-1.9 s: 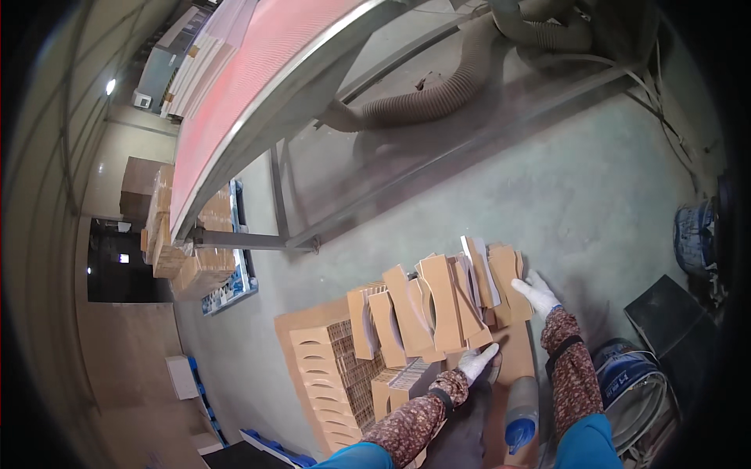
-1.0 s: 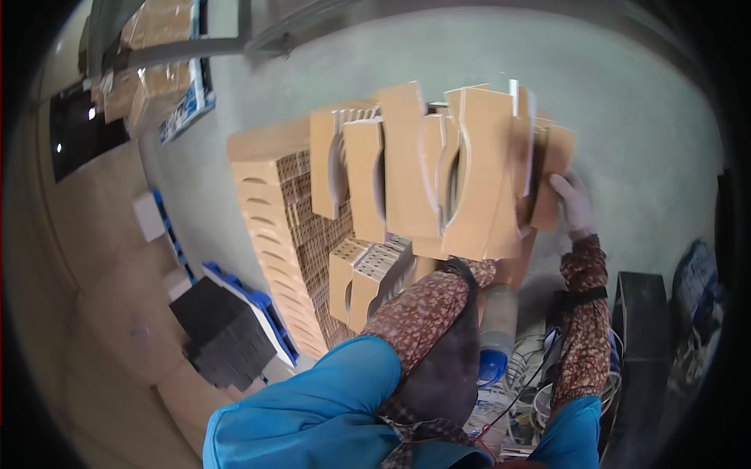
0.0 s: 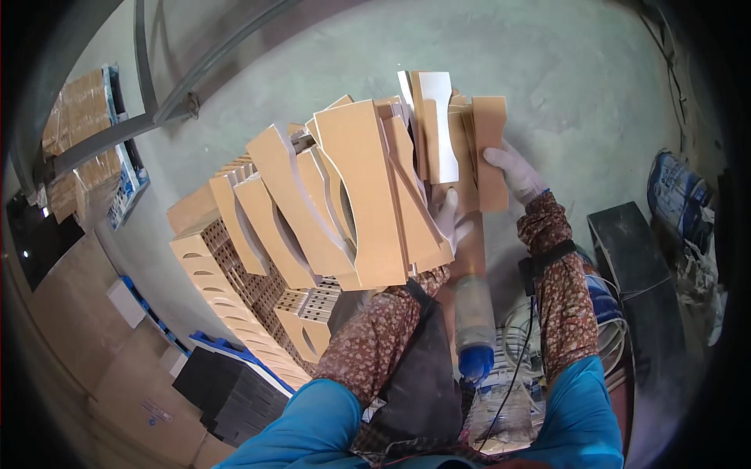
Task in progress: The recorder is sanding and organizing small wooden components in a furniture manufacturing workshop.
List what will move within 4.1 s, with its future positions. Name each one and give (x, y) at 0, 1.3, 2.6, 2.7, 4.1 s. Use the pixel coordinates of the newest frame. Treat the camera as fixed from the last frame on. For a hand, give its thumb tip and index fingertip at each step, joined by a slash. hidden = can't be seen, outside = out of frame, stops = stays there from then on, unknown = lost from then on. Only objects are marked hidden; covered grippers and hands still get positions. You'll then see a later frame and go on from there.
loose bundle of curved wooden pieces: (465, 147) (479, 155) (503, 155) stops
left hand: (446, 193)/(446, 192) (479, 168)/(431, 145) (488, 161)/(435, 140) (487, 160)/(433, 140) (500, 156)/(449, 134)
right hand: (487, 150)/(476, 130) (509, 164)/(490, 154) (534, 165)/(516, 160) (534, 165)/(515, 160) (544, 166)/(516, 158)

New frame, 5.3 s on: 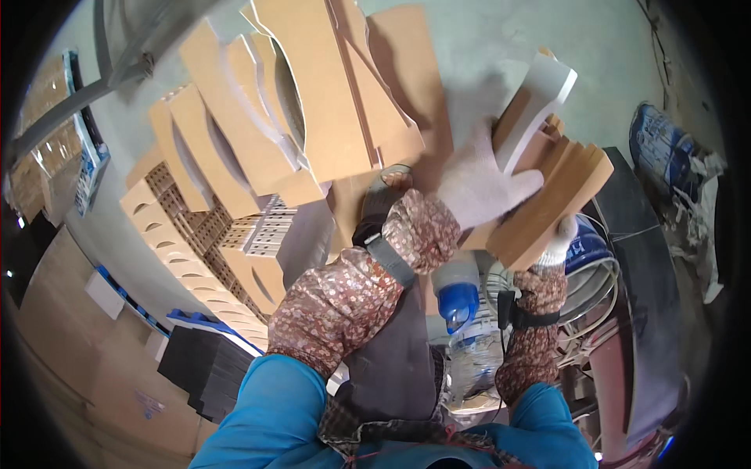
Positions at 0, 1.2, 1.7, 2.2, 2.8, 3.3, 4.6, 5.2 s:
loose bundle of curved wooden pieces: (542, 170) (439, 464) outside (381, 454) (355, 436) (358, 434) (358, 435) (364, 437)
left hand: (533, 178)/(495, 129) (439, 464)/(454, 456) outside/(411, 461) (385, 455)/(389, 447) (362, 438)/(370, 428) (369, 434)/(373, 425) (373, 437)/(385, 429) (370, 438)/(375, 430)
right hand: (573, 223)/(538, 181) outside/(443, 456) outside/(401, 467) (371, 463)/(380, 453) (349, 442)/(353, 434) (352, 442)/(352, 433) (357, 440)/(356, 430) (362, 444)/(357, 436)

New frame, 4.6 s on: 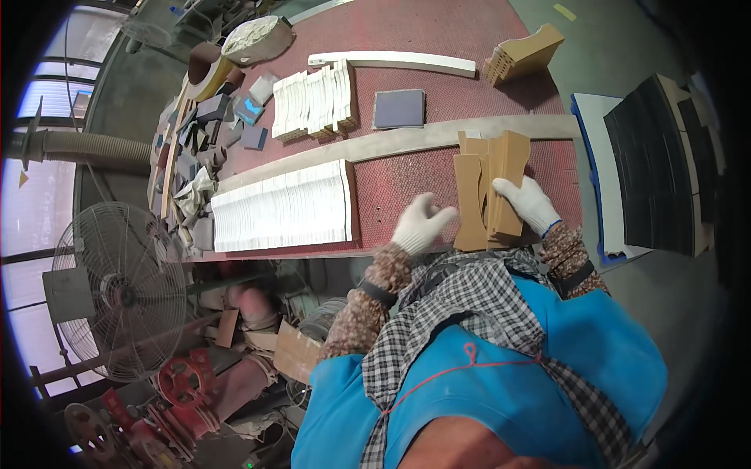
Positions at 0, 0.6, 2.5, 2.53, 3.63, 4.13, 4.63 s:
loose bundle of curved wooden pieces: (489, 191) (475, 196) (412, 216) (408, 214) (400, 213) (387, 214) (388, 210)
left hand: (447, 213)/(425, 197) (453, 217)/(445, 209) (404, 221)/(405, 211) (402, 220)/(400, 206) (389, 217)/(377, 207) (377, 214)/(360, 202) (393, 219)/(372, 204)
right hand: (495, 181)/(498, 181) (476, 210)/(498, 171) (440, 244)/(450, 202) (435, 239)/(447, 197) (435, 213)/(443, 199) (409, 222)/(421, 201) (414, 222)/(421, 196)

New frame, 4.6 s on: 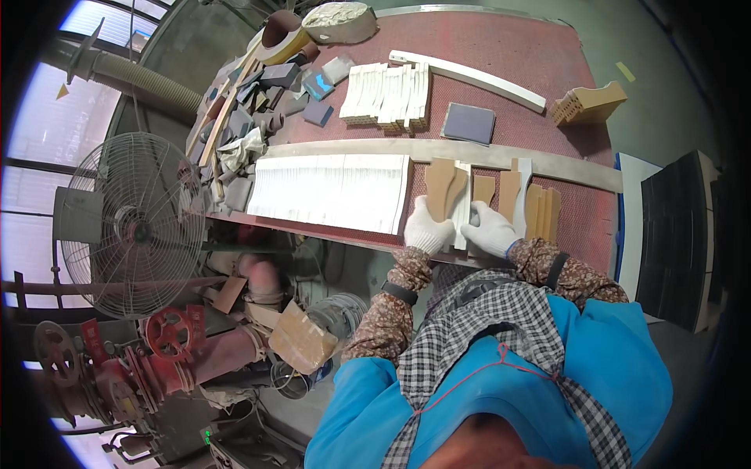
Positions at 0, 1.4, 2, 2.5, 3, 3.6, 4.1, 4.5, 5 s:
loose bundle of curved wooden pieces: (460, 204) (462, 207) (458, 207) (523, 207) (523, 207) (529, 217) (531, 216) (529, 210) (524, 204)
left hand: (445, 221)/(427, 202) (442, 211)/(439, 211) (451, 267)/(445, 220) (418, 245)/(417, 194) (489, 249)/(475, 221) (489, 224)/(462, 207) (494, 215)/(475, 206) (511, 217)/(482, 194) (508, 214)/(483, 197)
right hand: (465, 229)/(475, 206) (468, 225)/(473, 211) (464, 231)/(469, 213) (436, 228)/(443, 212) (558, 224)/(573, 212) (533, 232)/(546, 227) (526, 231)/(528, 233) (518, 235)/(530, 230) (510, 234)/(518, 225)

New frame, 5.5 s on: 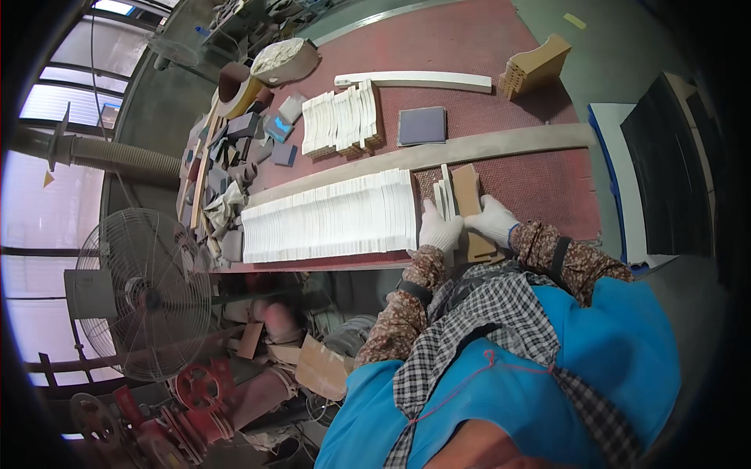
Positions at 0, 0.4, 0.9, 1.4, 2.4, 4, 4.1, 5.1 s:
loose bundle of curved wooden pieces: (462, 211) (456, 213) (456, 212) (459, 210) (439, 217) (419, 210) (418, 210) hidden
left hand: (456, 218)/(434, 204) (457, 232)/(430, 202) (472, 267)/(453, 218) (458, 249)/(446, 217) (451, 267)/(438, 271) (433, 240)/(442, 247) (433, 243)/(441, 249) (405, 209)/(413, 221)
right hand: (465, 223)/(479, 209) (460, 222)/(467, 210) (460, 215)/(459, 211) (467, 206)/(468, 203) (459, 224)/(464, 215) (434, 170)/(436, 154) (436, 169)/(439, 153) (461, 223)/(465, 204)

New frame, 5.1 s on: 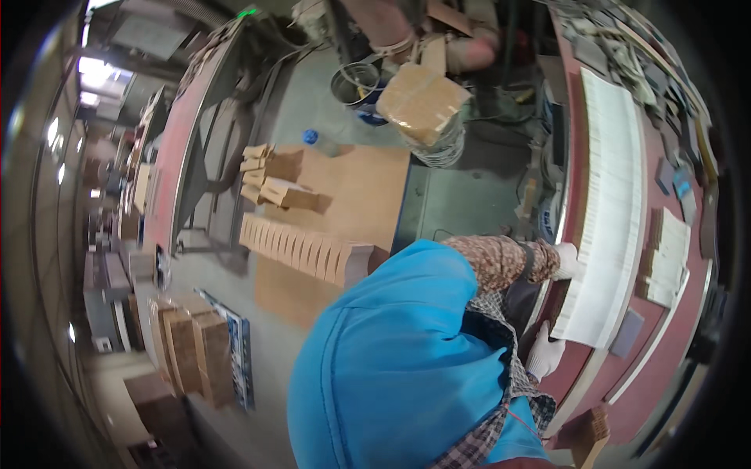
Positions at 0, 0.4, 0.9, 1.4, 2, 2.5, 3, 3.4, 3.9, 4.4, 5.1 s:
neat stack of curved wooden pieces: (287, 191) (287, 191) (287, 191) (287, 191) (287, 191) (287, 191) (292, 188) (300, 190) (307, 190) (303, 190) (306, 168)
left hand: (578, 272)/(562, 271) (554, 276)/(549, 275) (399, 199)/(401, 207) (341, 210)/(347, 215) (301, 203)/(314, 210) (305, 201)/(319, 205) (311, 197)/(314, 197) (316, 198)/(324, 198) (325, 186)/(325, 203) (316, 181)/(318, 193) (325, 162)/(321, 185)
right hand: (545, 323)/(553, 328) (558, 314)/(563, 317) (518, 234)/(524, 239) (466, 142)/(475, 147) (334, 151)/(339, 152) (300, 177)/(297, 178) (299, 190)/(300, 189) (307, 180)/(313, 183) (324, 192)/(324, 200) (324, 196)/(328, 200) (322, 175)/(328, 180)

